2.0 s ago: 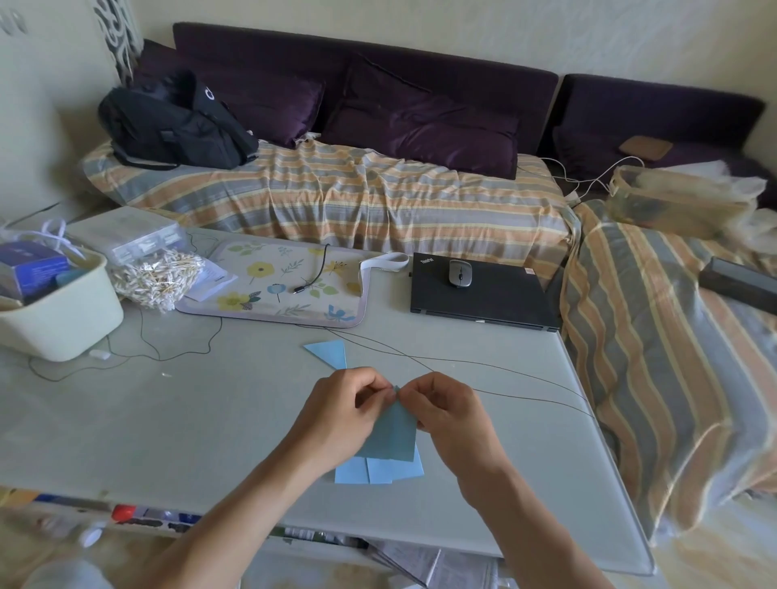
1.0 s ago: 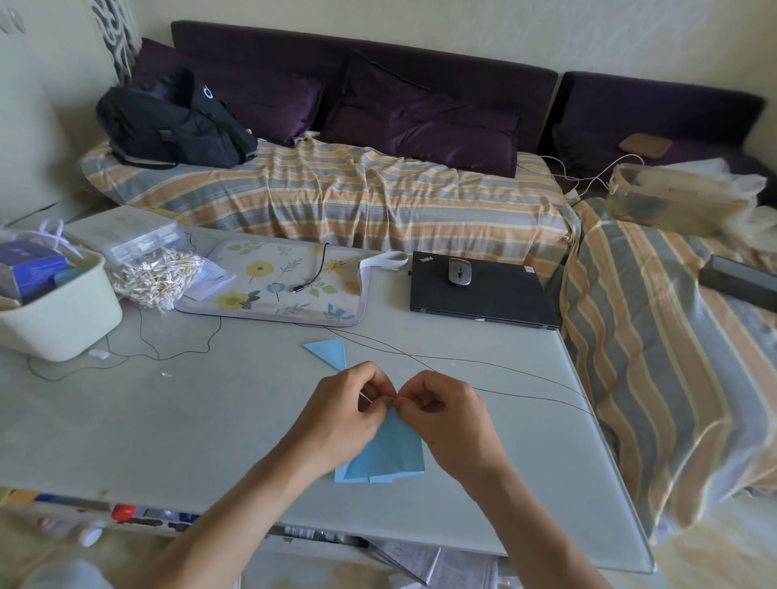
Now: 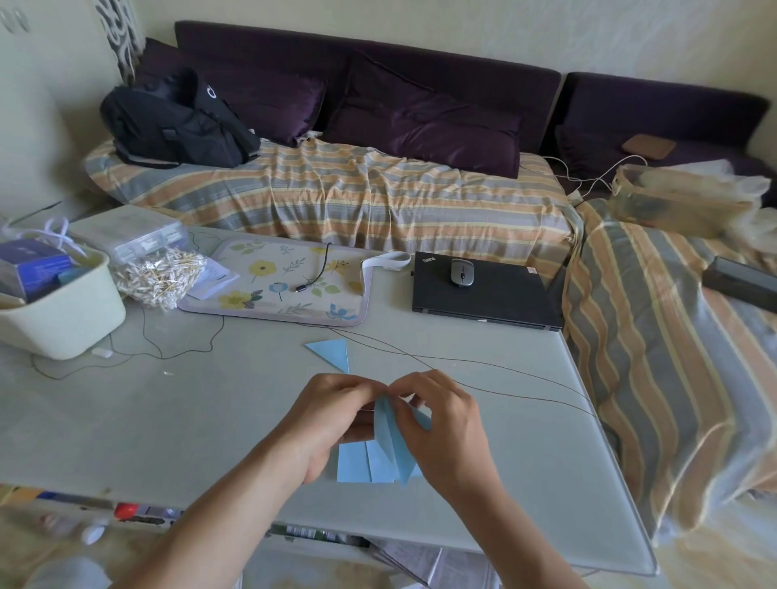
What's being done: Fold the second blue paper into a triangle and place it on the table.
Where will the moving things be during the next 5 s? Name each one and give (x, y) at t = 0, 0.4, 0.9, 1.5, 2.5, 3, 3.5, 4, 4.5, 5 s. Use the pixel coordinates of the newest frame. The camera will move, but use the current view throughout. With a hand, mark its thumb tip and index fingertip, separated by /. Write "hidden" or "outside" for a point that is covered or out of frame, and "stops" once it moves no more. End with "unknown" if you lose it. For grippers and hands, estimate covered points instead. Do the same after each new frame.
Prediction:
light blue paper sheet: (396, 437) (397, 441) (406, 440) (389, 429) (399, 417) (397, 412) (398, 412) (390, 411) (386, 421) (392, 410)
left hand: (384, 390)/(397, 397) (379, 399)/(391, 403) (382, 396)/(389, 396) (384, 384)/(384, 389) (380, 397)/(380, 403) (351, 398)/(373, 400) (336, 398)/(361, 395) (370, 373)/(375, 383) (389, 384)/(390, 388) (391, 404)/(387, 408)
right hand: (399, 401)/(392, 395) (399, 406)/(406, 413) (399, 402)/(402, 412) (395, 399)/(390, 408) (408, 404)/(403, 410) (411, 393)/(405, 402) (423, 388)/(420, 399) (422, 396)/(412, 404) (400, 399)/(402, 408) (412, 401)/(405, 405)

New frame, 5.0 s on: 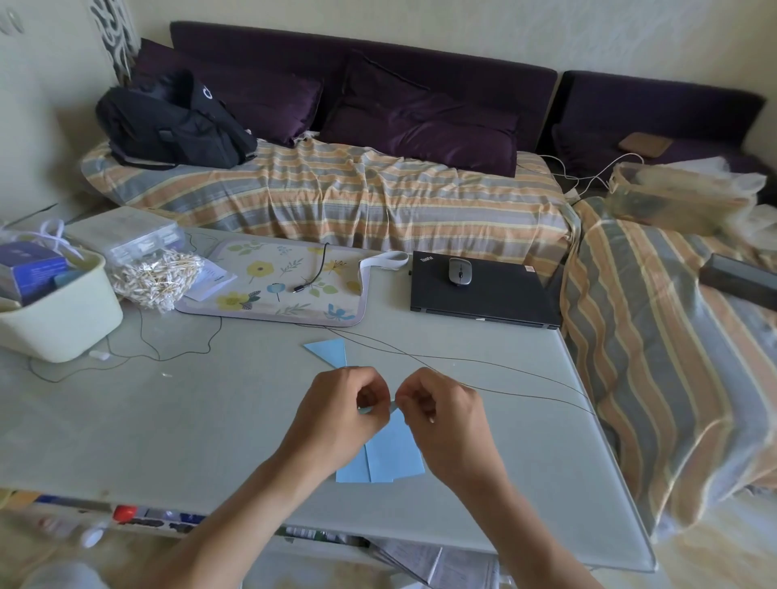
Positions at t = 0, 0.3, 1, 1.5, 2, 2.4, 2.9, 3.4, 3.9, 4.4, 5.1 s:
light blue paper sheet: (391, 409) (389, 416) (385, 418) (383, 418) (381, 425) (380, 428) (385, 428) (385, 427) (389, 421) (383, 417) (379, 429)
left hand: (389, 404)/(385, 408) (388, 409)/(387, 409) (394, 402)/(383, 402) (384, 401)/(381, 403) (390, 404)/(384, 406) (373, 408)/(375, 411) (382, 407)/(374, 407) (375, 402)/(383, 406) (371, 398)/(379, 401) (362, 397)/(367, 401) (384, 409)/(382, 410)
right hand: (411, 400)/(404, 404) (405, 406)/(404, 410) (405, 403)/(399, 407) (412, 402)/(404, 407) (403, 403)/(398, 408) (392, 409)/(390, 415) (397, 405)/(394, 411) (392, 409)/(391, 414) (404, 406)/(399, 411) (403, 403)/(400, 411) (396, 408)/(393, 414)

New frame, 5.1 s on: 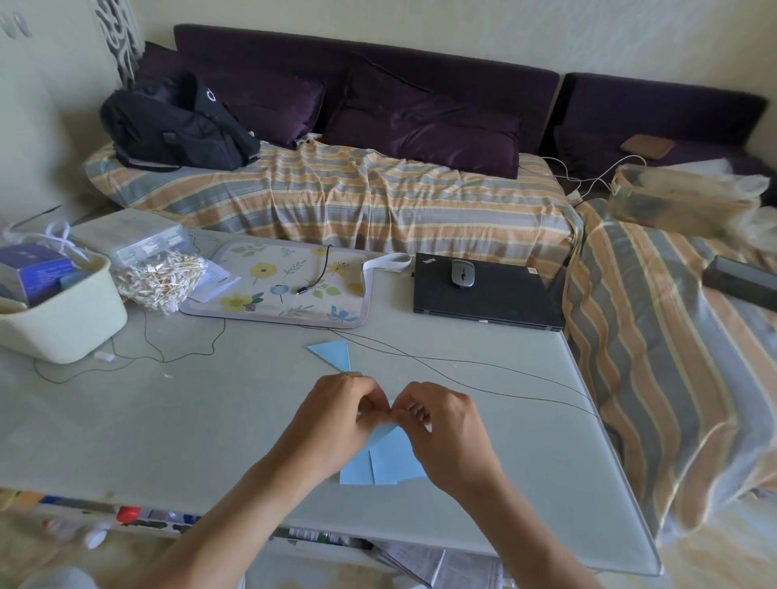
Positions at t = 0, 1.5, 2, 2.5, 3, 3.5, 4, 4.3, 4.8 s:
light blue paper sheet: (384, 431) (395, 432) (391, 418) (387, 415) (390, 441) (385, 418) (386, 428) (387, 416) (390, 415)
left hand: (388, 411)/(387, 412) (374, 391)/(383, 400) (366, 382)/(373, 390) (366, 385)/(371, 392) (391, 403)/(388, 406) (389, 390)/(390, 401) (402, 411)/(391, 413) (380, 400)/(382, 406) (372, 392)/(376, 399)
right hand: (400, 410)/(398, 416) (405, 400)/(404, 413) (422, 405)/(416, 417) (419, 404)/(422, 388) (396, 410)/(394, 411) (411, 402)/(409, 409) (410, 407)/(406, 413) (422, 399)/(414, 407) (418, 404)/(420, 411)

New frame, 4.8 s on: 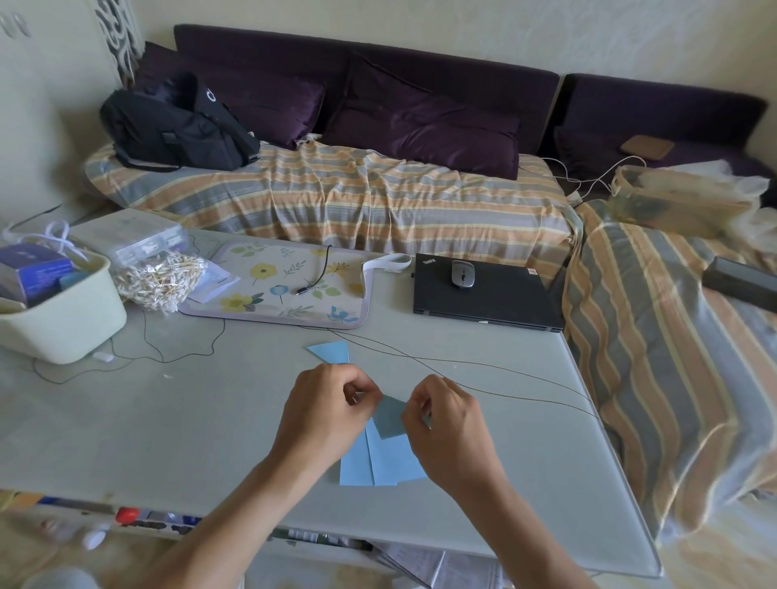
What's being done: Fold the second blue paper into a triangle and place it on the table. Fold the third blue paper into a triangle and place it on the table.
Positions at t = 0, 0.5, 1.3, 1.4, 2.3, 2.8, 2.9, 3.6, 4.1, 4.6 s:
light blue paper sheet: (390, 417) (389, 423) (376, 409) (375, 408) (362, 382) (328, 355) stops
light blue paper sheet: (395, 459) (395, 459) (395, 459) (395, 459) (395, 459) (395, 459) (395, 459) (382, 437) (389, 437) (433, 421)
left hand: (372, 393)/(376, 400) (388, 400)/(373, 402) (344, 383)/(352, 391) (350, 375)/(351, 380) (338, 407)/(342, 416) (324, 413)/(323, 413) (323, 412)/(322, 412) (343, 437)/(348, 437) (358, 440)/(363, 435) (398, 417)/(397, 419)
right hand: (417, 405)/(419, 412) (408, 406)/(410, 416) (418, 408)/(413, 417) (424, 413)/(414, 420) (395, 400)/(398, 417) (353, 376)/(359, 394) (364, 379)/(360, 387) (379, 442)/(405, 422) (415, 438)/(408, 408) (429, 423)/(453, 389)

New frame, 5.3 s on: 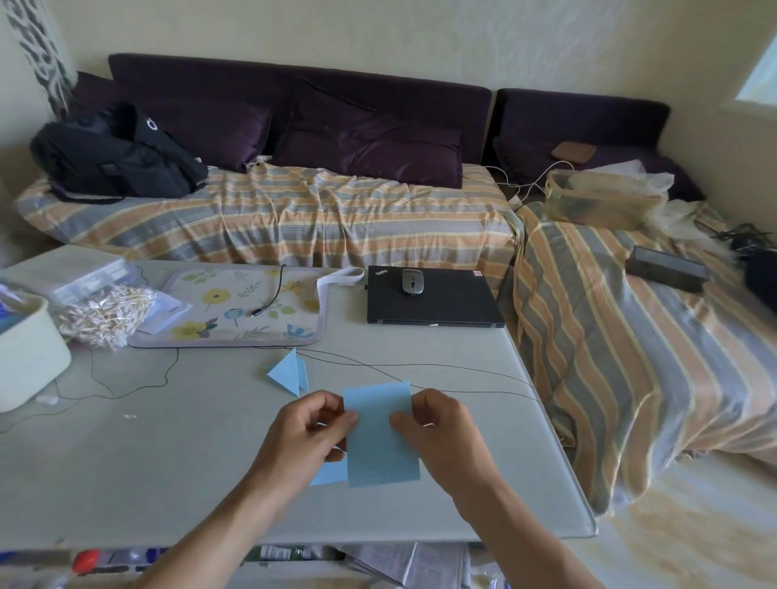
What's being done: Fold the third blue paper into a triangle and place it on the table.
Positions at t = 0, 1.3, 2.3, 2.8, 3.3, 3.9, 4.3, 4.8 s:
light blue paper sheet: (381, 434) (324, 424) (326, 427) (317, 426) (315, 423) (325, 414) (334, 411) (340, 417)
left hand: (352, 415)/(353, 423) (312, 396)/(312, 393) (332, 422)/(332, 429) (329, 422)/(327, 416) (335, 403)/(340, 394) (331, 396)/(340, 387) (340, 395)/(346, 386) (341, 400)/(348, 391)
right hand: (398, 414)/(404, 421) (352, 415)/(347, 411) (351, 435)/(356, 435) (353, 419)/(353, 422) (357, 404)/(359, 415) (349, 398)/(347, 405) (361, 392)/(355, 402) (362, 392)/(355, 402)

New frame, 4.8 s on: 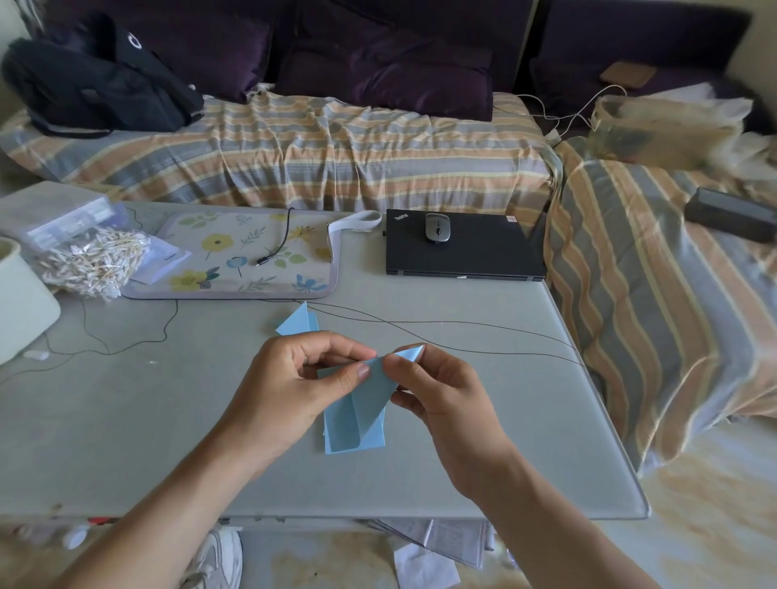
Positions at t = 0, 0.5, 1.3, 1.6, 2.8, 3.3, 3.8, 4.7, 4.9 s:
light blue paper sheet: (365, 400) (364, 397) (343, 440) (349, 436) (351, 410) (350, 413) (373, 400) (386, 412) (385, 410)
left hand: (362, 369)/(371, 359) (359, 364)/(367, 352) (372, 377)/(371, 369) (368, 364)/(365, 362) (358, 346)/(358, 346) (366, 346)/(356, 350) (365, 363)/(363, 352) (374, 390)/(376, 390) (373, 388)/(375, 386)
right hand: (389, 362)/(379, 372) (394, 358)/(377, 368) (345, 411)/(348, 414) (347, 408)/(358, 416) (352, 379)/(353, 395) (346, 384)/(349, 397) (368, 359)/(370, 382) (400, 343)/(401, 357) (400, 342)/(403, 351)

